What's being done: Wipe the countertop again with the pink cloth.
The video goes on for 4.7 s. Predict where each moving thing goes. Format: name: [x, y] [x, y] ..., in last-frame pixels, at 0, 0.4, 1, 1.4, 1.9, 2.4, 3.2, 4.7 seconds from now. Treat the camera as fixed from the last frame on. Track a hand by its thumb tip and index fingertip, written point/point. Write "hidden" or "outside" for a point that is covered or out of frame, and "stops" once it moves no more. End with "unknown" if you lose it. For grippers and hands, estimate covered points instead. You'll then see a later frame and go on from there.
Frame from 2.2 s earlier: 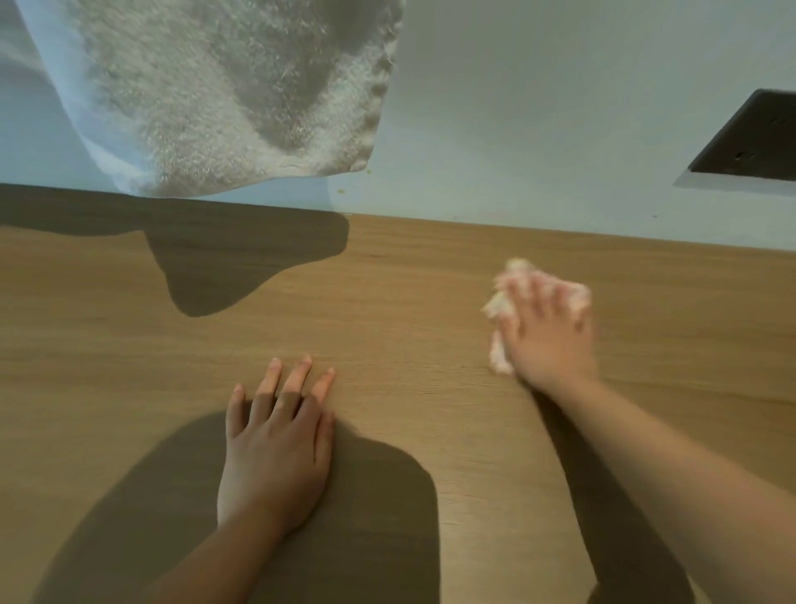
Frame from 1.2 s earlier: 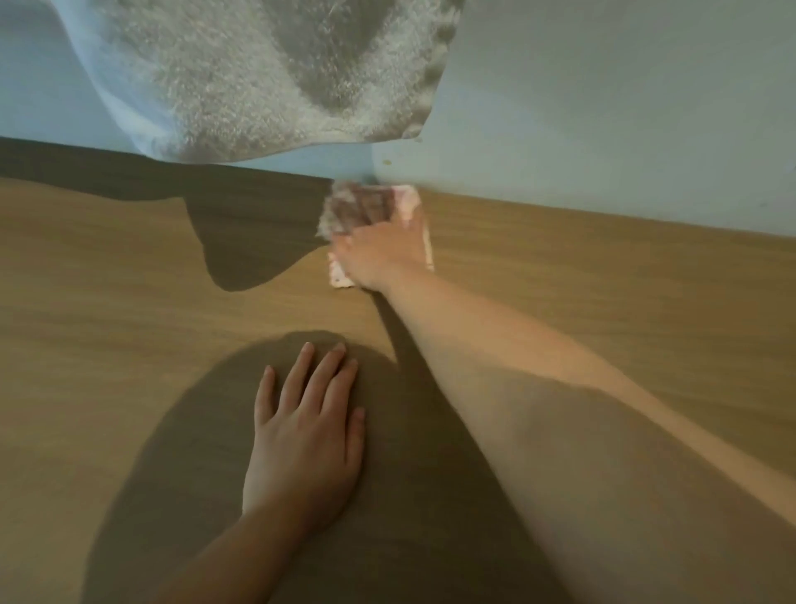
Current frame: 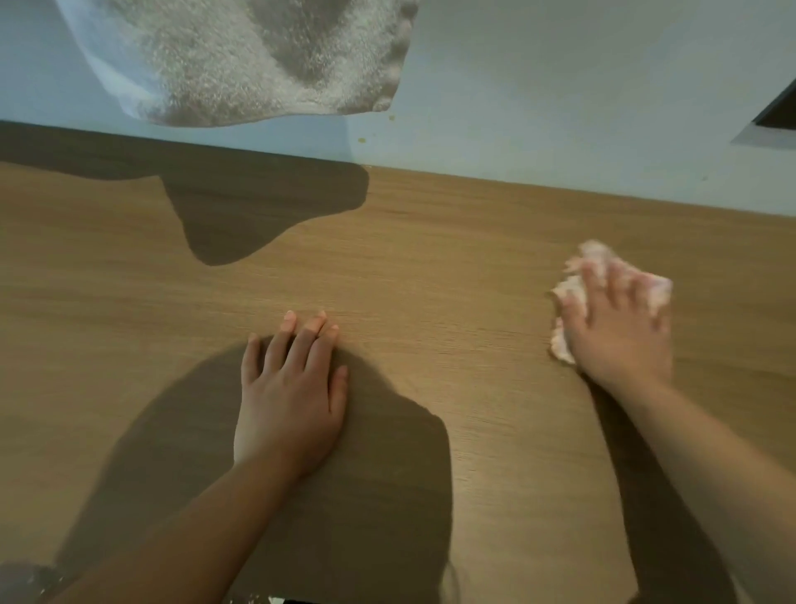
pink floral cloth: [609, 304] [477, 319] [591, 366] [667, 354] [718, 292] [606, 230] [639, 340] [724, 301]
left hand: [341, 363]/[331, 329] [343, 364]/[333, 327] [341, 361]/[334, 319] [414, 355]/[412, 309] [510, 310]/[492, 277] [507, 316]/[484, 287] [506, 312]/[513, 268] [641, 301]/[603, 265]
right hand: [566, 291]/[585, 252] [440, 314]/[439, 266] [554, 343]/[565, 303] [632, 327]/[638, 294] [688, 276]/[693, 249] [575, 219]/[569, 190] [603, 334]/[583, 299] [698, 294]/[665, 257]

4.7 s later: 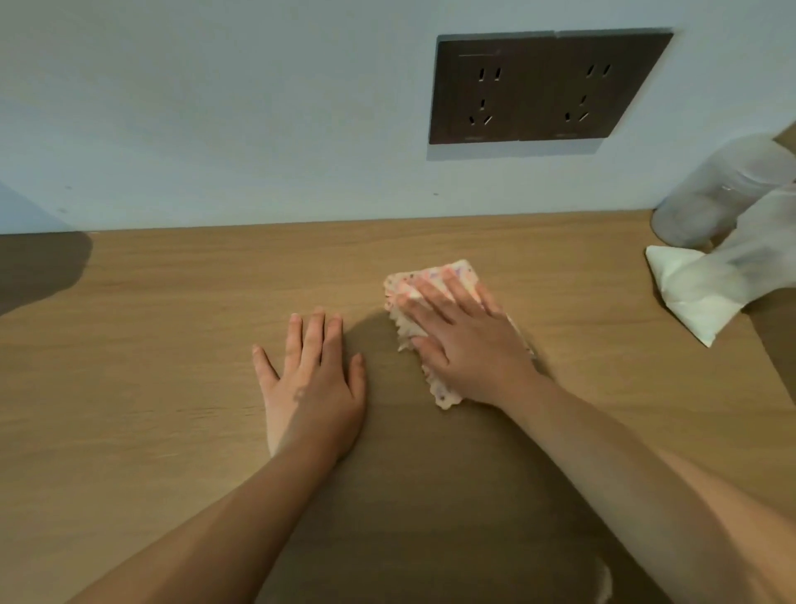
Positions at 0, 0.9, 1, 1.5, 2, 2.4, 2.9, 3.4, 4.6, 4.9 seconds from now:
pink floral cloth: [450, 329] [466, 444] [567, 404] [737, 424] [757, 450] [761, 502] outside outside outside [649, 500]
left hand: [354, 347]/[333, 307] [360, 354]/[345, 314] [387, 366]/[379, 323] [471, 442]/[440, 364] [461, 451]/[460, 422] [461, 491]/[452, 447] outside/[358, 542] outside outside/[453, 576] outside/[460, 575]
right hand: [413, 330]/[400, 287] [428, 463]/[407, 407] [524, 396]/[518, 339] [691, 403]/[700, 353] [711, 421]/[741, 381] [708, 474]/[730, 421] [604, 587]/[629, 515] outside/[413, 544] outside/[792, 522] [611, 494]/[608, 423]

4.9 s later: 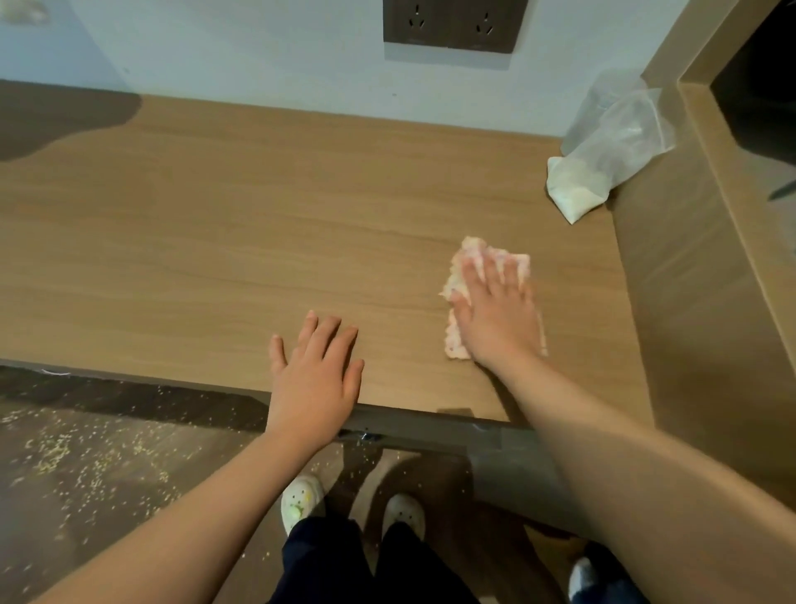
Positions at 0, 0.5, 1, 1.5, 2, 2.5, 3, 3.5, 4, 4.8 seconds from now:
pink floral cloth: [491, 299] [452, 352] [305, 348] [195, 300] outside outside outside outside outside outside
left hand: [358, 354]/[351, 331] [312, 355]/[302, 328] [199, 336]/[213, 319] [194, 265]/[216, 268] outside outside outside outside outside outside
right hand: [461, 284]/[475, 249] [414, 341]/[424, 302] [271, 336]/[293, 286] [165, 295]/[184, 222] outside outside outside outside outside outside

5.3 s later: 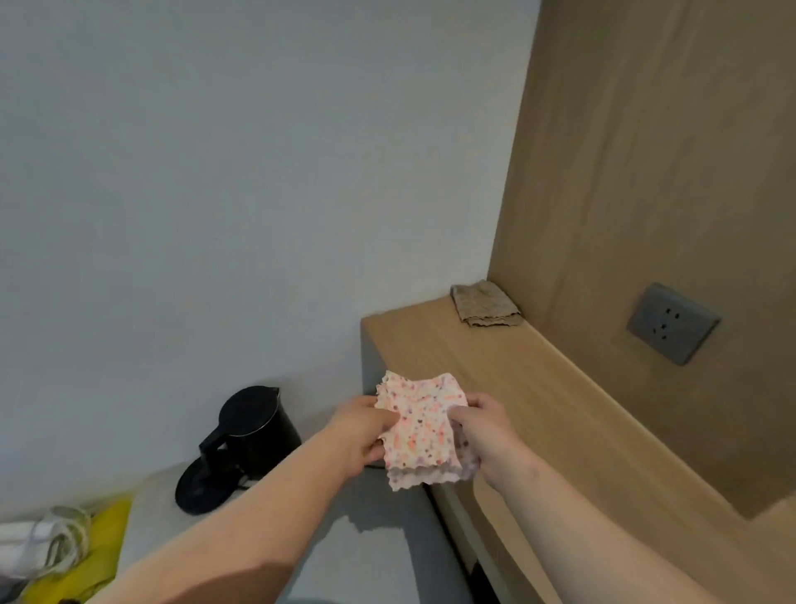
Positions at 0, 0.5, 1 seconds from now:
pink floral cloth: [422, 428] [430, 331] [431, 319]
left hand: [394, 423]/[400, 408] [414, 329]/[412, 326] [412, 309]/[415, 311]
right hand: [456, 421]/[453, 414] [449, 323]/[445, 319] [453, 309]/[450, 298]

